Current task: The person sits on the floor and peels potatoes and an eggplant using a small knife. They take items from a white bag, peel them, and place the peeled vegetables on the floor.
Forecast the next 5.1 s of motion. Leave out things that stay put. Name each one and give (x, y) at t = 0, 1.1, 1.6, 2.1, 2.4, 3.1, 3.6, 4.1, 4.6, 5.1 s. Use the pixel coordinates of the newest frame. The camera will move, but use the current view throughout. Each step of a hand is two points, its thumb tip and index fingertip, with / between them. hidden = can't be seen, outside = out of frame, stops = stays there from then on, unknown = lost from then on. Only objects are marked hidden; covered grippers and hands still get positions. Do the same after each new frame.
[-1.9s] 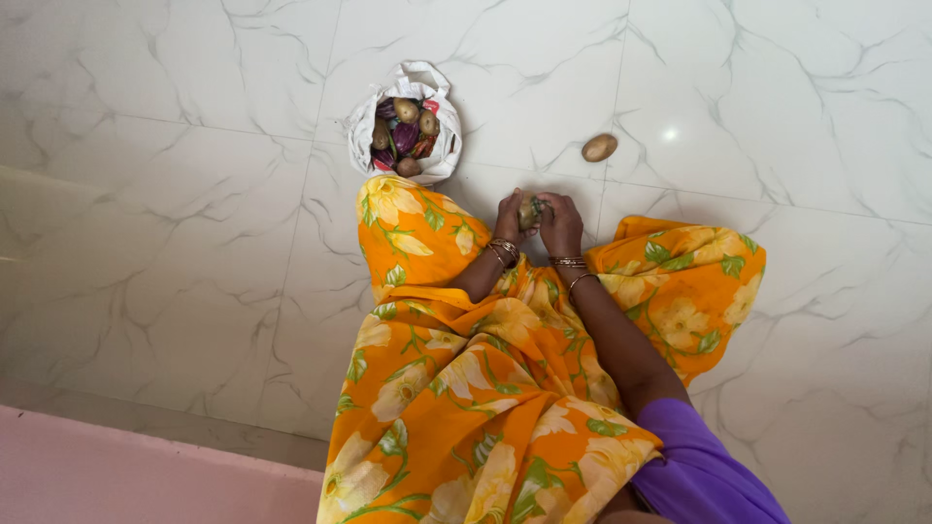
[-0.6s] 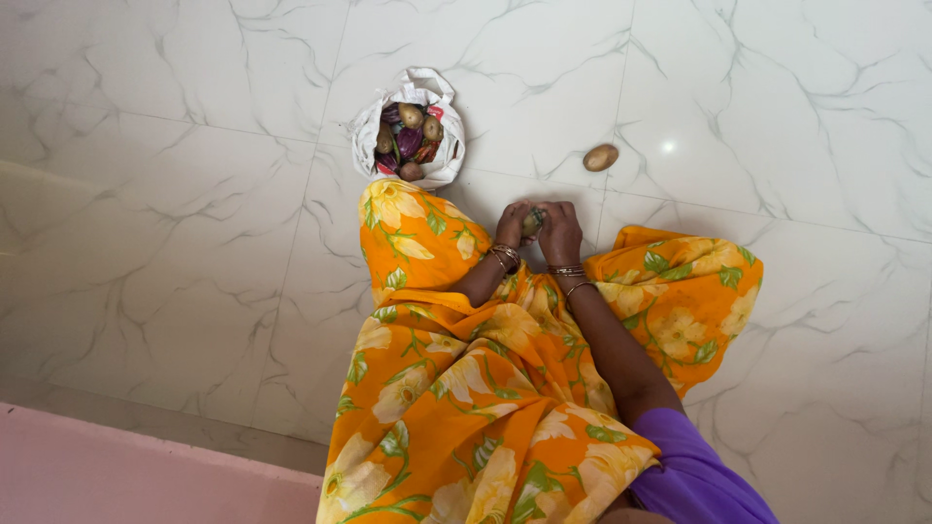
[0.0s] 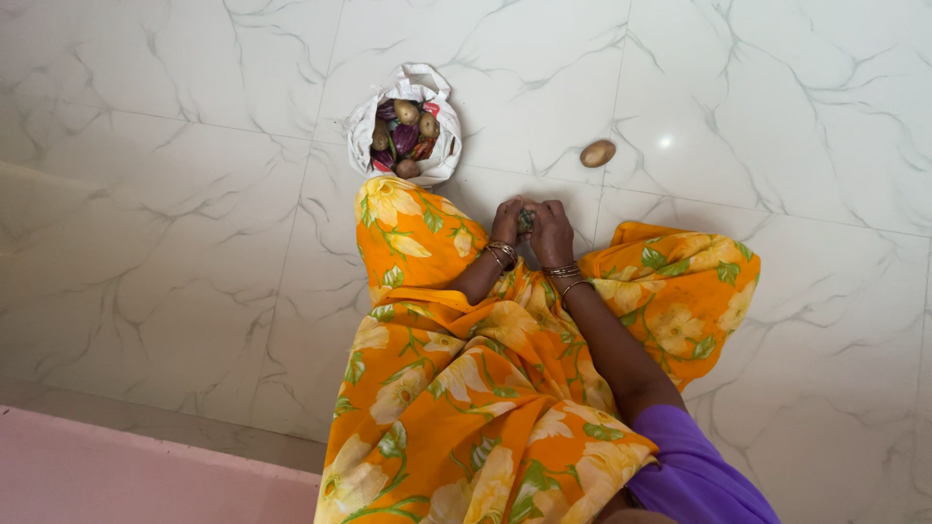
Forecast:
right hand: (536, 215)/(529, 208) (520, 239)/(521, 220) (541, 222)/(532, 210) (535, 231)/(525, 221) (540, 225)/(531, 216) (546, 215)/(541, 207) (542, 220)/(535, 212) stops

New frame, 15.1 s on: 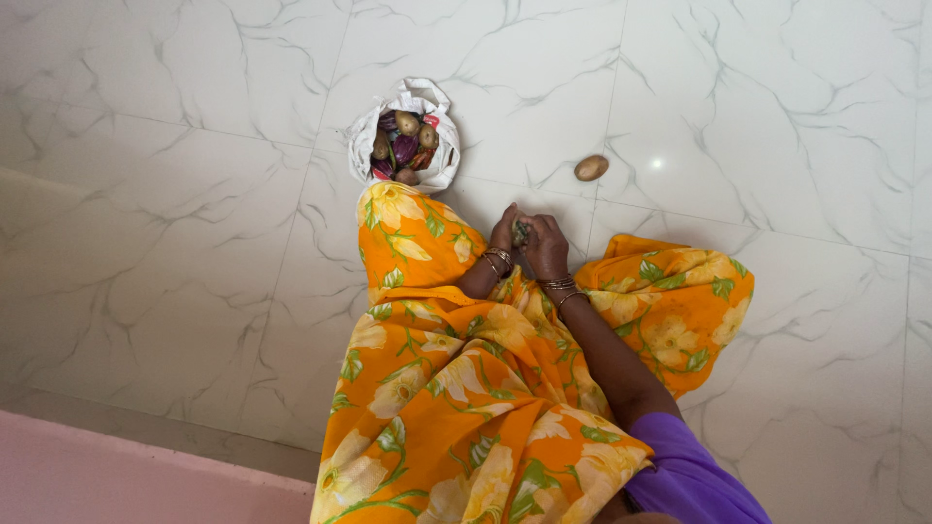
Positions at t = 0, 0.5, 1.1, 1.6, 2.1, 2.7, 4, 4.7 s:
yellowish-brown potato: (518, 231) (520, 233) (522, 231) (520, 231) (522, 219) (533, 213) (537, 203) (531, 201)
small green peeling knife: (524, 230) (521, 234) (527, 229) (524, 225) (533, 216) (536, 216) (544, 206) (534, 212)
left hand: (513, 202)/(524, 218) (513, 206)/(524, 222) (518, 208)/(525, 220) (512, 205)/(519, 203) (511, 199)/(523, 196) (520, 195)/(532, 200) (521, 183)/(533, 186) (512, 189)/(521, 191)
right hand: (532, 229)/(525, 219) (530, 231)/(524, 222) (534, 228)/(527, 218) (534, 225)/(524, 216) (541, 213)/(535, 203) (550, 216)/(542, 204) (552, 205)/(547, 196) (544, 211)/(537, 203)

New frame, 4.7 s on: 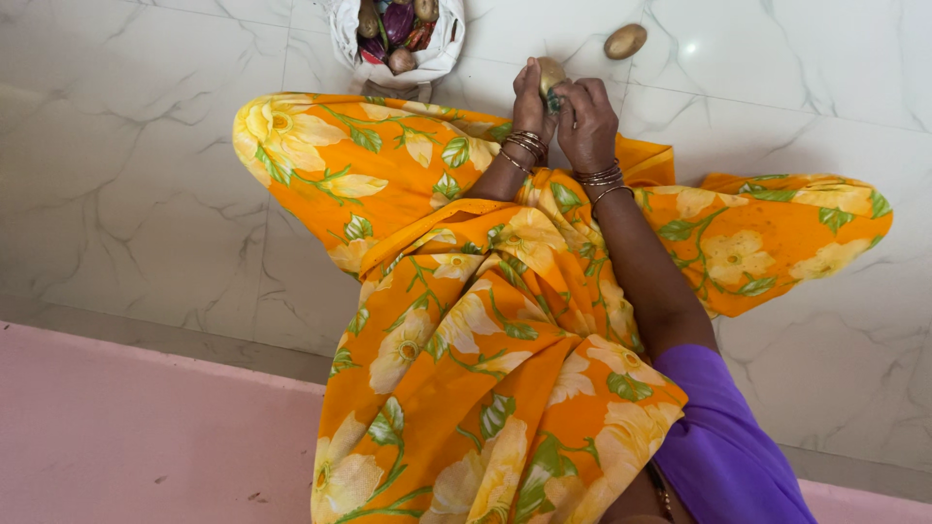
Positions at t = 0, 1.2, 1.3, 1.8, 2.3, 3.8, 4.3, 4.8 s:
yellowish-brown potato: (550, 80) (577, 78) (588, 84) (598, 75) (615, 67) (540, 81) (524, 94) (528, 98)
small green peeling knife: (555, 100) hidden hidden hidden hidden (555, 86) (527, 107) (545, 101)
left hand: (528, 64)/(538, 66) (548, 61)/(561, 59) (573, 66)/(572, 60) (509, 96)/(510, 93) (554, 195)/(566, 187) (512, 54)/(542, 66) (506, 63)/(526, 76) (507, 70)/(522, 78)
right hand: (567, 99)/(559, 89) (565, 80)/(591, 54) (582, 79)/(596, 61) (601, 62)/(608, 47) (619, 55)/(624, 41) (559, 86)/(552, 69) (537, 108)/(529, 97) (547, 103)/(543, 91)

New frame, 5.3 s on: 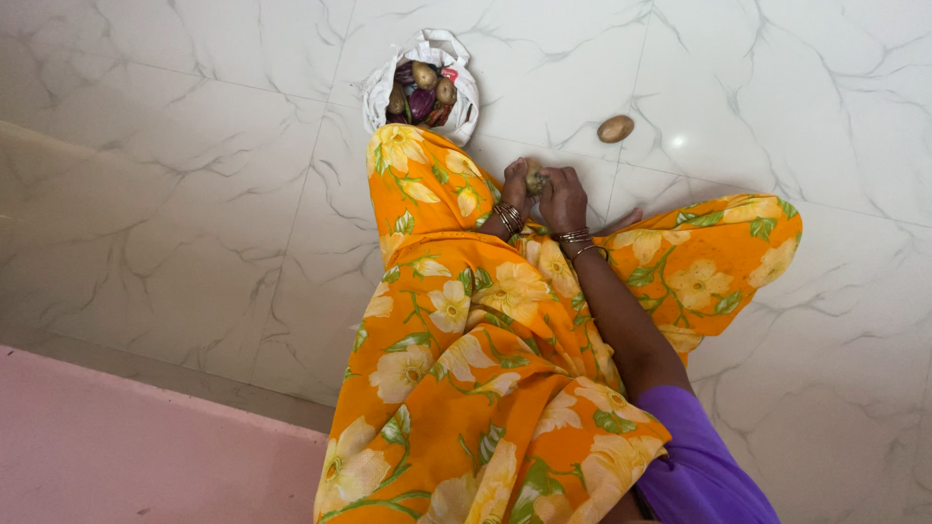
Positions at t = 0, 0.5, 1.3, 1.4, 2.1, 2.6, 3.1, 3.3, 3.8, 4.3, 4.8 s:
left hand: (521, 155)/(527, 156) (527, 156)/(530, 159) (544, 153)/(549, 156) (539, 153)/(545, 157) (535, 165)/(542, 168) (534, 162)/(535, 166) (523, 160)/(535, 162) (520, 158)/(535, 162) (524, 158)/(540, 165) (531, 162)/(539, 166) (534, 164)/(546, 173)

